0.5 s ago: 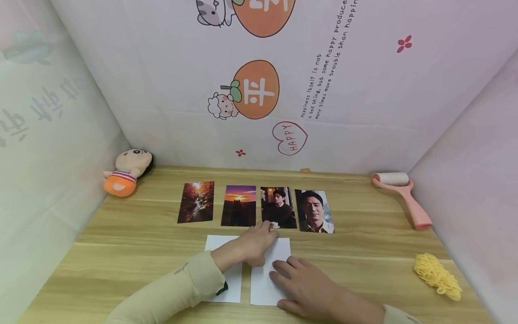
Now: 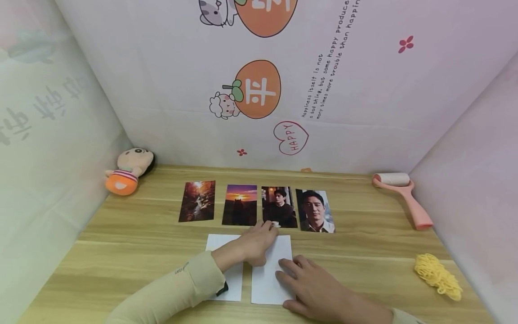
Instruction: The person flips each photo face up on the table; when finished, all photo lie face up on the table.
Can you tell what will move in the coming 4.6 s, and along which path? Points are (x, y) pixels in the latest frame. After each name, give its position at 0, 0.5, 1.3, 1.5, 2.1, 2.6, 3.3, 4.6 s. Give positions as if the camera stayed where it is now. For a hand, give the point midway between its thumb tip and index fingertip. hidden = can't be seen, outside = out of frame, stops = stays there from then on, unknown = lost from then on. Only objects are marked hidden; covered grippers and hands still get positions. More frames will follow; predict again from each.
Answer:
left hand: (276, 246) (285, 237) (287, 236) (287, 235) (285, 232) (283, 229) (276, 228) (272, 252)
right hand: (282, 289) (284, 293) (283, 296) (283, 297) (276, 291) (279, 282) (272, 284) (273, 297)

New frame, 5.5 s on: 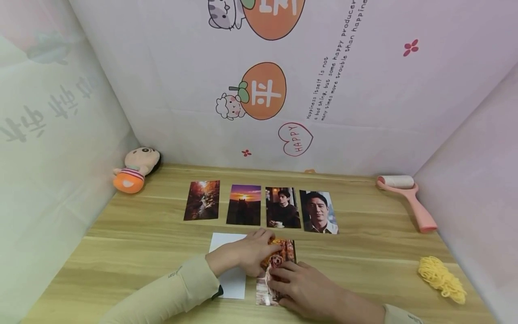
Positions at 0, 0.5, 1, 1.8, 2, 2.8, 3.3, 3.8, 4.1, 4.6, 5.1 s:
dark gray-toned photo: (227, 266) (227, 266) (227, 266) (224, 265) (224, 266) (226, 265) (229, 267) (231, 264) (233, 263) (237, 264) (238, 259)
left hand: (279, 262) (276, 253) (250, 246) (247, 245) (249, 246) (248, 243) (249, 239) (249, 233) (248, 231) (244, 228) (240, 227)
right hand: (275, 294) (274, 284) (249, 285) (240, 289) (239, 289) (244, 288) (246, 289) (245, 288) (246, 287) (240, 280) (241, 275)

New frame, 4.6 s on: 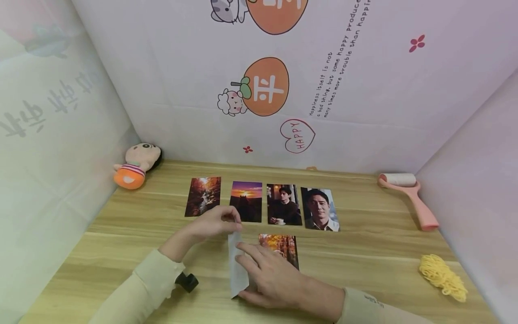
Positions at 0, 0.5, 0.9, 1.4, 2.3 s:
left hand: (245, 226) (242, 224) (239, 230) (234, 235) (237, 247)
right hand: (242, 277) (242, 273) (238, 273) (234, 282) (235, 287)

